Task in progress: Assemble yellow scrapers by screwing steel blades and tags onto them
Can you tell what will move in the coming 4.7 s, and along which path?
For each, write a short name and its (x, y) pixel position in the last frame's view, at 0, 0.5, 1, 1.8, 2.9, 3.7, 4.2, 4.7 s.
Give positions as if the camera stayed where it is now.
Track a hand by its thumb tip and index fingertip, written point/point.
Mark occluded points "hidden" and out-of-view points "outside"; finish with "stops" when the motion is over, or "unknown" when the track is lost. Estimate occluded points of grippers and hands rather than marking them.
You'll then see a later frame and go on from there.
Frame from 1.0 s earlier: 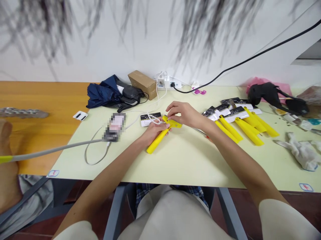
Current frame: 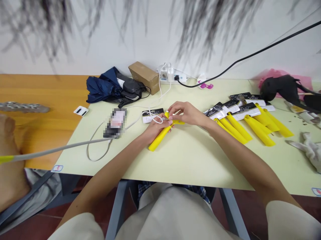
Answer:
red-handled screwdriver: (207, 133) (207, 133) hidden hidden hidden (235, 112) (212, 78) (182, 86)
right hand: (170, 118)/(170, 118) (170, 119)/(170, 117) (170, 117)/(171, 116) (169, 121)/(173, 117) (171, 117)/(173, 112) (226, 117)/(236, 111) (187, 68)/(205, 30) (167, 82)/(166, 62)

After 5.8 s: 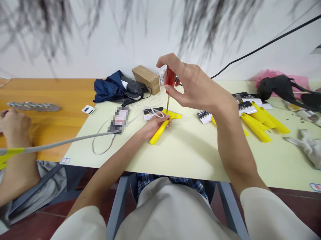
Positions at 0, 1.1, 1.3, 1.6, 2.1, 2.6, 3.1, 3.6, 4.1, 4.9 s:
red-handled screwdriver: (170, 87) (172, 89) (170, 88) (171, 87) (172, 88) (173, 88) (173, 89) (174, 89) stops
right hand: (167, 88)/(156, 72) (164, 87)/(161, 76) (165, 91)/(159, 74) (163, 90)/(157, 74) (166, 90)/(161, 75) (165, 91)/(165, 74) (166, 91)/(160, 78) (166, 91)/(165, 76) (168, 93)/(168, 79) (168, 92)/(171, 79)

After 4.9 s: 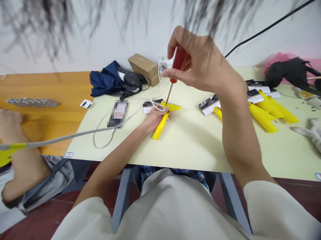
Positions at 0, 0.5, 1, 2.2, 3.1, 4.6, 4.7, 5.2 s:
red-handled screwdriver: (175, 76) (173, 74) (170, 73) (187, 72) (189, 74) (187, 82) (188, 79) (190, 79)
right hand: (166, 79)/(169, 63) (162, 75)/(172, 61) (159, 80)/(166, 58) (181, 77)/(183, 50) (177, 80)/(188, 57) (178, 86)/(187, 74) (181, 80)/(187, 69) (184, 84)/(186, 67)

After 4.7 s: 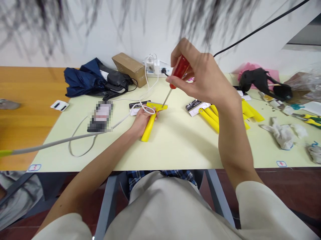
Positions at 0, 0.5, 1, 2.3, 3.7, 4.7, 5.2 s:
right hand: (167, 83)/(173, 72) (171, 87)/(172, 70) (172, 86)/(168, 57) (169, 82)/(172, 68) (167, 84)/(173, 68) (170, 90)/(181, 73) (168, 88)/(178, 75)

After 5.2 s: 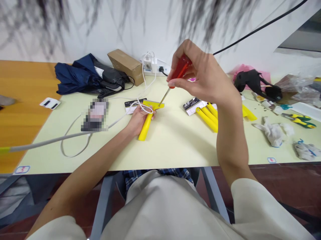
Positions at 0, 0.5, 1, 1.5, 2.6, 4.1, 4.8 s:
yellow scraper: (147, 121) (148, 120) (147, 119) (147, 121) (148, 120) (129, 105) (115, 129)
red-handled screwdriver: (174, 82) (173, 80) (173, 77) (165, 82) (176, 110) (173, 146) (172, 126)
left hand: (155, 110)/(147, 107) (155, 111)/(147, 107) (153, 110)/(146, 106) (154, 109)/(146, 108) (154, 110)/(146, 107) (124, 90)/(120, 91) (101, 115)/(106, 111)
right hand: (167, 86)/(177, 73) (164, 80)/(170, 64) (168, 79)/(178, 68) (162, 82)/(172, 65) (168, 97)/(182, 80) (176, 133)/(168, 131) (140, 111)/(142, 99)

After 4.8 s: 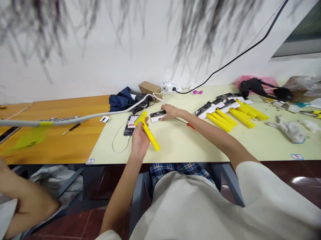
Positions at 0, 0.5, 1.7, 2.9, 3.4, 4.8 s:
yellow scraper: (147, 131) (174, 134) (184, 82) (191, 85) (198, 99) (192, 110)
black and white cardboard tag: (159, 116) (173, 109) (187, 107) (186, 114) (191, 110) (195, 109)
left hand: (140, 122)/(143, 119) (174, 121)/(175, 120) (190, 76)/(184, 71) (195, 81)/(191, 75) (205, 96)/(202, 91) (194, 103)/(191, 99)
right hand: (161, 120)/(162, 111) (178, 115)/(177, 109) (192, 108)/(185, 110) (192, 107)/(184, 107) (195, 106)/(187, 109) (190, 113)/(188, 112)

